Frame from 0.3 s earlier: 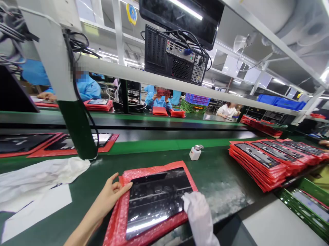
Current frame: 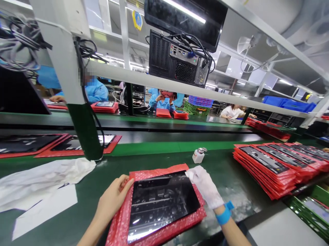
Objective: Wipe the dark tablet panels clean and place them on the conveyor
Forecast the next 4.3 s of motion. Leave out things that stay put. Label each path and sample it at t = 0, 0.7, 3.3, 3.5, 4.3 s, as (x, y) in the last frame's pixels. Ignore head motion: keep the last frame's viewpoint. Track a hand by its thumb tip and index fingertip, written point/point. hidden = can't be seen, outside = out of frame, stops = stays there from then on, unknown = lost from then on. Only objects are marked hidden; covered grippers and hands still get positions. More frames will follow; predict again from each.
dark tablet panel: (162, 203) (162, 193) (147, 196) stops
red bubble-wrap sleeve: (157, 204) (160, 189) (148, 204) (149, 203) (152, 202)
small white wiping cloth: (183, 195) (164, 168) hidden (178, 183) (156, 185)
left hand: (133, 179)/(130, 185) (138, 171)/(139, 173) (125, 187)/(128, 175) stops

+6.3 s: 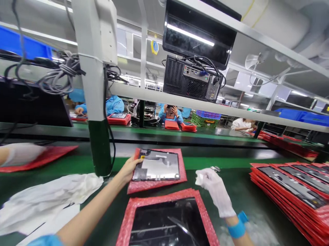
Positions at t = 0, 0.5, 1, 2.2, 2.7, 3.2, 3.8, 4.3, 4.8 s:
dark tablet panel: (157, 166) (153, 159) stops
dark tablet panel: (169, 224) (169, 224) (165, 240) hidden hidden hidden outside outside outside
red bubble-wrap sleeve: (157, 171) (153, 162) stops
red bubble-wrap sleeve: (167, 219) (167, 219) (161, 237) hidden hidden hidden outside outside outside
small white wiping cloth: (201, 178) (179, 210) (192, 204) (217, 169) (215, 167) (217, 166) (152, 212) (172, 232) outside
left hand: (145, 157)/(145, 155) (146, 147)/(145, 146) (139, 218)/(132, 199) unknown
right hand: (201, 175)/(195, 173) (180, 207)/(172, 206) (181, 204)/(179, 205) (217, 167)/(215, 165) (215, 167)/(215, 170) (218, 166)/(215, 167) (163, 206)/(160, 211) (171, 238)/(164, 239) outside

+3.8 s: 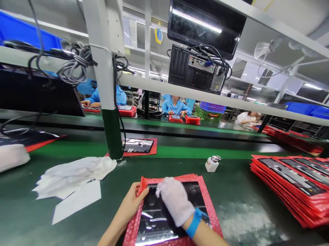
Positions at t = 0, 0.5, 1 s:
small white wiping cloth: (160, 189) (176, 206) (173, 227)
right hand: (169, 185)/(166, 189) (176, 210)/(170, 210) (174, 233)/(165, 230)

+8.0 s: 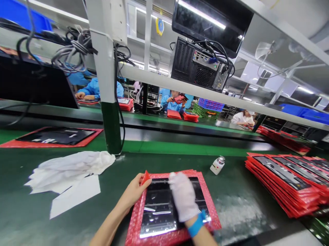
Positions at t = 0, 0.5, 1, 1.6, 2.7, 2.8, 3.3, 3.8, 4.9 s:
dark tablet panel: (172, 205) (175, 208) (176, 207) (177, 201) (183, 197) (182, 199) (181, 197) (181, 192) (187, 190)
red bubble-wrap sleeve: (172, 206) (174, 211) (174, 208) (176, 198) (179, 205) (179, 206) (178, 206) (180, 198) (185, 197)
small white wiping cloth: (185, 189) (153, 214) (164, 196) (175, 177) (178, 220) (184, 214) (184, 175) hidden (200, 201)
left hand: (153, 177)/(150, 180) (155, 178)/(150, 180) (153, 175)/(147, 182) (150, 170)/(148, 177) (157, 176)/(158, 177) (156, 174)/(158, 177) (160, 177)/(160, 177) (163, 173)/(161, 171) (164, 170)/(159, 166)

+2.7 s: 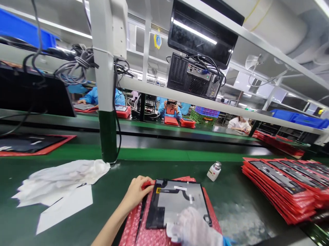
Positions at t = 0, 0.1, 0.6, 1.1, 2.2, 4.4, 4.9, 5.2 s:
dark tablet panel: (177, 204) (177, 207) (176, 205) (176, 199) (181, 197) (151, 147) stops
red bubble-wrap sleeve: (174, 213) (174, 215) (173, 215) (175, 205) (179, 205) (149, 149) stops
small white wiping cloth: (174, 231) (179, 224) (180, 183) hidden (197, 210) (150, 221) (148, 230) (179, 181)
left hand: (152, 184)/(154, 186) (151, 182)/(154, 185) (155, 185)/(155, 185) (158, 180)/(157, 178) (159, 178)/(155, 174) (149, 191)/(144, 190) (154, 184)/(147, 185) (153, 183)/(148, 179)
right hand: (174, 226)/(176, 233) (181, 214)/(181, 222) (179, 180)/(180, 185) unknown

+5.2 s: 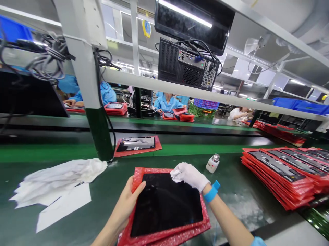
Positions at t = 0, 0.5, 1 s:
dark tablet panel: (167, 203) (169, 160) (163, 197)
small white wiping cloth: (176, 175) (186, 158) (183, 187)
left hand: (147, 180)/(144, 175) (147, 183)/(148, 181) (145, 190)/(148, 184)
right hand: (174, 173)/(176, 176) (186, 163)/(180, 162) (185, 187)/(177, 189)

